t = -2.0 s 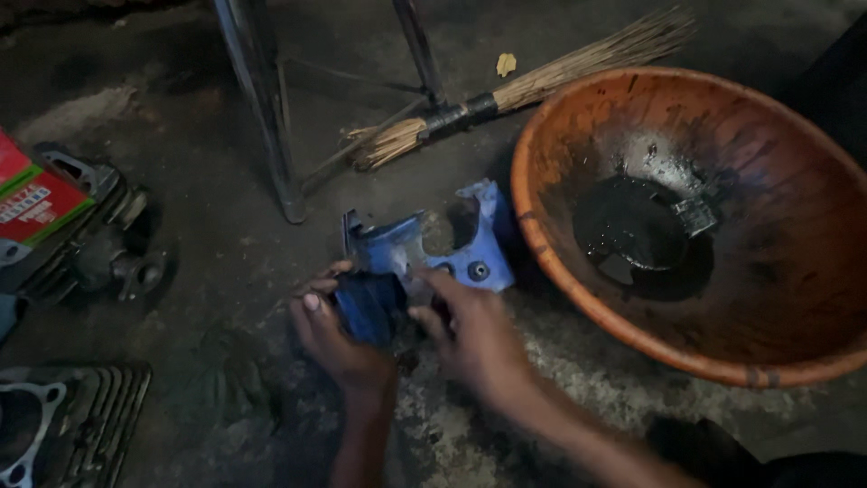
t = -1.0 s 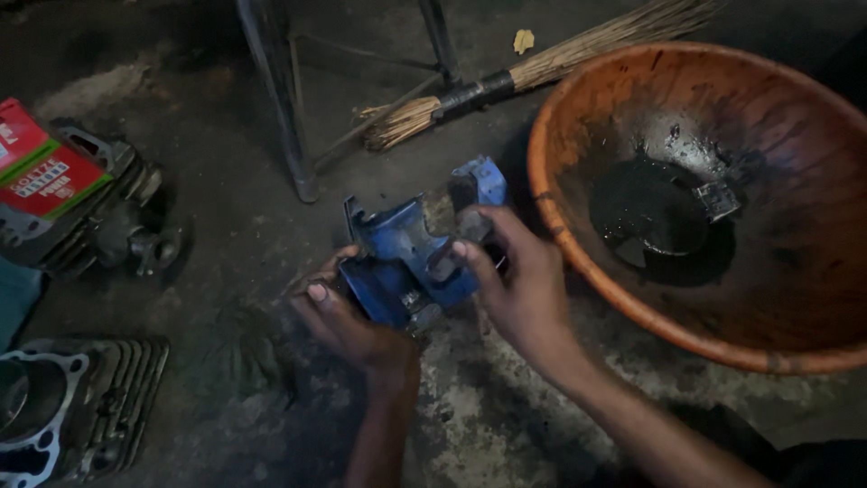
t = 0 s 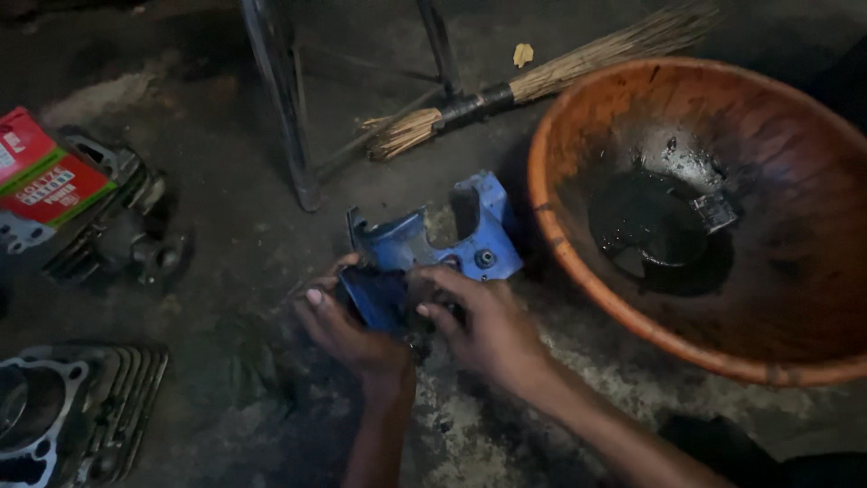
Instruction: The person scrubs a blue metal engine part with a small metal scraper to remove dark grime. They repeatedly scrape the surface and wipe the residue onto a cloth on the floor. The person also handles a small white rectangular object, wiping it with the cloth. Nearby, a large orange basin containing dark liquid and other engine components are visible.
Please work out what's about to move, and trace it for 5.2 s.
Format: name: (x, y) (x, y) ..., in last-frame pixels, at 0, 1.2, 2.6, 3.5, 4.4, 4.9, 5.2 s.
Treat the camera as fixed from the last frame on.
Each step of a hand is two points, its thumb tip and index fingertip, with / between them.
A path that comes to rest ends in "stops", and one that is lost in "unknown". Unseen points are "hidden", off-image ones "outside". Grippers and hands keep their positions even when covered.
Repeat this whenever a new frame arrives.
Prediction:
small flat metal scraper: (423, 296) (438, 285) (443, 291) (464, 269) (456, 272) (450, 281) (450, 281)
right hand: (410, 305)/(410, 263) (438, 303)/(440, 285) (442, 322)/(446, 274) (468, 277)/(476, 241) (454, 294)/(468, 247) (455, 300)/(456, 251) (461, 309)/(454, 253)

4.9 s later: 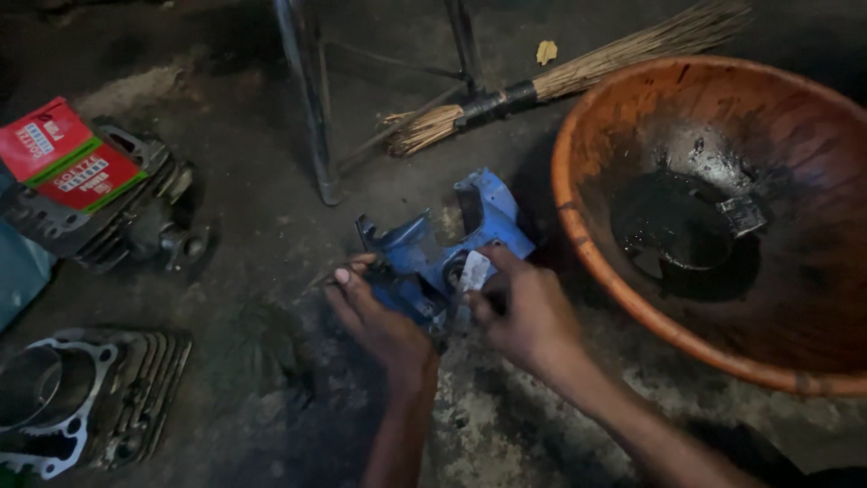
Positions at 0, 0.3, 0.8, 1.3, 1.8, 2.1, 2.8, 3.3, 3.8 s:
blue metal engine cover: (438, 256) (437, 257) (438, 255) (439, 257) (415, 254) (420, 257) (432, 256) stops
small flat metal scraper: (471, 278) (471, 278) (477, 273) (500, 251) (485, 282) (488, 271) (494, 278) stops
left hand: (338, 272)/(367, 264) (344, 272)/(370, 263) (342, 274)/(370, 263) (340, 271)/(367, 263) (321, 268)/(312, 263) (347, 267)/(334, 280) (393, 278)/(342, 287) (397, 283)/(352, 291) (396, 283)/(357, 288)
right hand: (476, 297)/(478, 248) (481, 306)/(475, 251) (484, 294)/(484, 254) (499, 261)/(507, 240) (485, 282)/(499, 246) (486, 273)/(503, 264) (493, 279)/(503, 273) (490, 283)/(504, 251) (492, 281)/(512, 250)

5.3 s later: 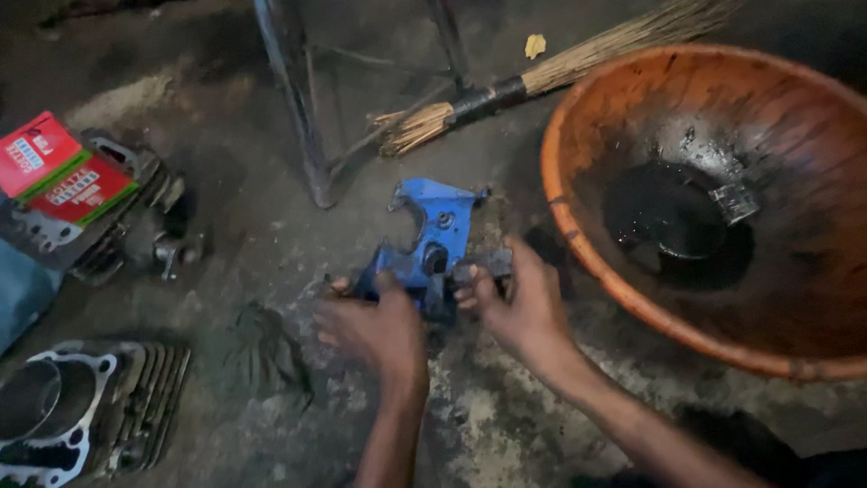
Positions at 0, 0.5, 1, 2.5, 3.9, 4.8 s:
blue metal engine cover: (424, 252) (429, 248) (431, 235) (472, 237) stops
small flat metal scraper: (482, 266) (483, 273) (488, 259) (487, 250) (498, 245) (483, 262)
left hand: (385, 277)/(339, 289) (419, 265)/(379, 260) (425, 275)/(394, 266) (419, 261)/(418, 263) (414, 255)/(413, 270) (400, 252)/(401, 272)
right hand: (479, 272)/(479, 252) (475, 283)/(482, 274) (484, 262)/(484, 254) (487, 246)/(496, 225) (495, 244)/(502, 228) (481, 268)/(487, 251)

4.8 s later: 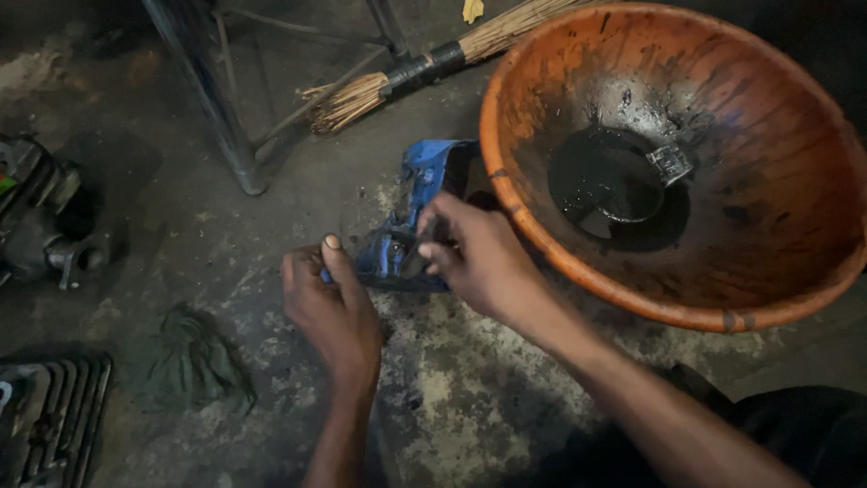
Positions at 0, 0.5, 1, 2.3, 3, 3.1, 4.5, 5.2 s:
small flat metal scraper: (423, 244) (423, 249) (426, 260) (420, 272) (430, 245) (429, 244) (407, 240) (419, 230)
right hand: (421, 251)/(425, 232) (422, 248)/(434, 234) (432, 262)/(445, 257) (433, 275)/(439, 293) (427, 241)/(439, 255) (423, 243)/(436, 255) (410, 241)/(404, 233) (417, 236)/(418, 231)

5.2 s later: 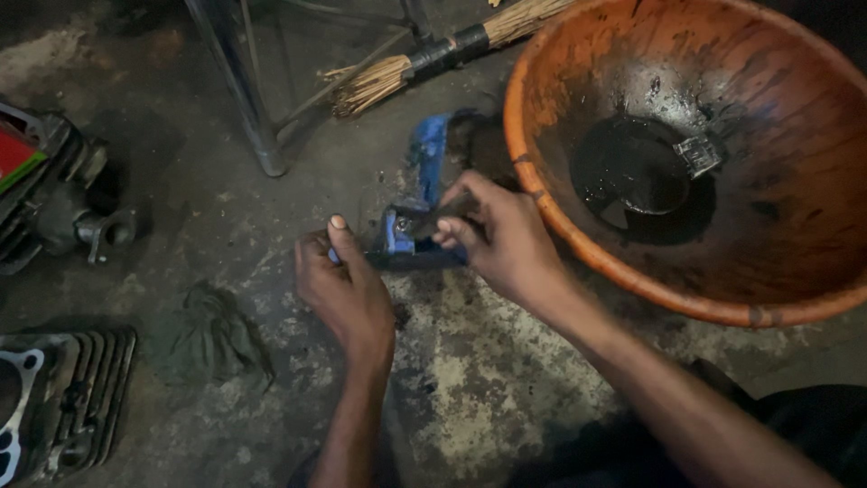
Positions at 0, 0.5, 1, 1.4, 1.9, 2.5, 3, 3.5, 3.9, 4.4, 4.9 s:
small flat metal scraper: (442, 217) (434, 232) (444, 236) (437, 271) (454, 221) (440, 223) (434, 225) (437, 226) (451, 217) (447, 226) (455, 222)
left hand: (336, 222)/(349, 253) (338, 223)/(346, 249) (346, 224)/(353, 250) (344, 224)/(347, 244) (343, 224)/(346, 244) (329, 226)/(337, 251) (322, 224)/(338, 254) (323, 226)/(336, 250) (316, 226)/(332, 258) (325, 227)/(337, 254) (323, 227)/(338, 256)
right hand: (439, 223)/(440, 218) (436, 236)/(434, 221) (431, 237)/(446, 228) (439, 278)/(449, 260) (446, 228)/(470, 215) (448, 227)/(447, 220) (433, 238)/(447, 227) (435, 233)/(457, 223) (451, 218)/(467, 207) (441, 231)/(458, 220) (451, 223)/(471, 215)

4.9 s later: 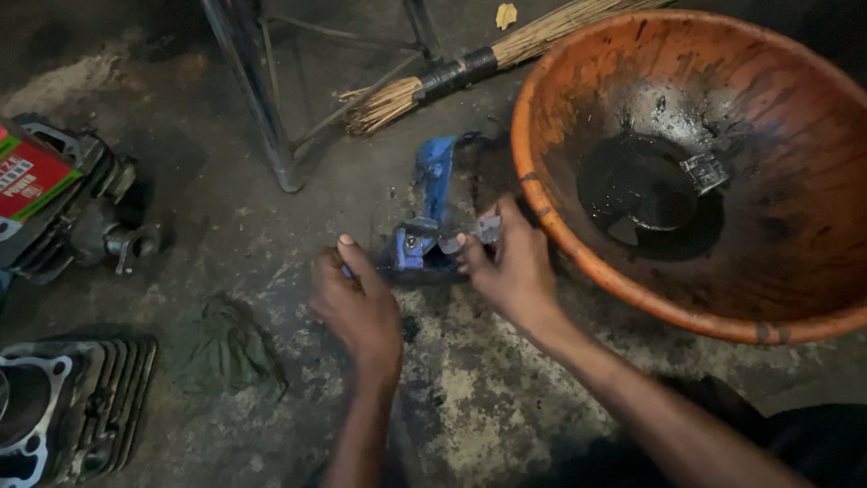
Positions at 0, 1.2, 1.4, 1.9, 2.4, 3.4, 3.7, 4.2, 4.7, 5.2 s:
small flat metal scraper: (469, 235) (464, 230) (479, 233) (479, 231) (475, 237) (471, 226) (466, 229) (462, 230) (450, 248) (445, 267)
left hand: (343, 238)/(357, 266) (379, 239)/(381, 257) (377, 237)/(377, 255) (390, 235)/(391, 258) (376, 233)/(377, 254) (381, 235)/(381, 253) (381, 234)/(380, 253) (380, 237)/(381, 262) (363, 234)/(366, 255) (362, 235)/(370, 257)
right hand: (465, 236)/(485, 228) (458, 228)/(476, 223) (474, 233)/(492, 231) (473, 233)/(490, 228) (464, 235)/(485, 230) (462, 231)/(473, 219) (461, 229)/(474, 217) (457, 234)/(468, 219) (441, 262)/(455, 244) (433, 282)/(440, 266)

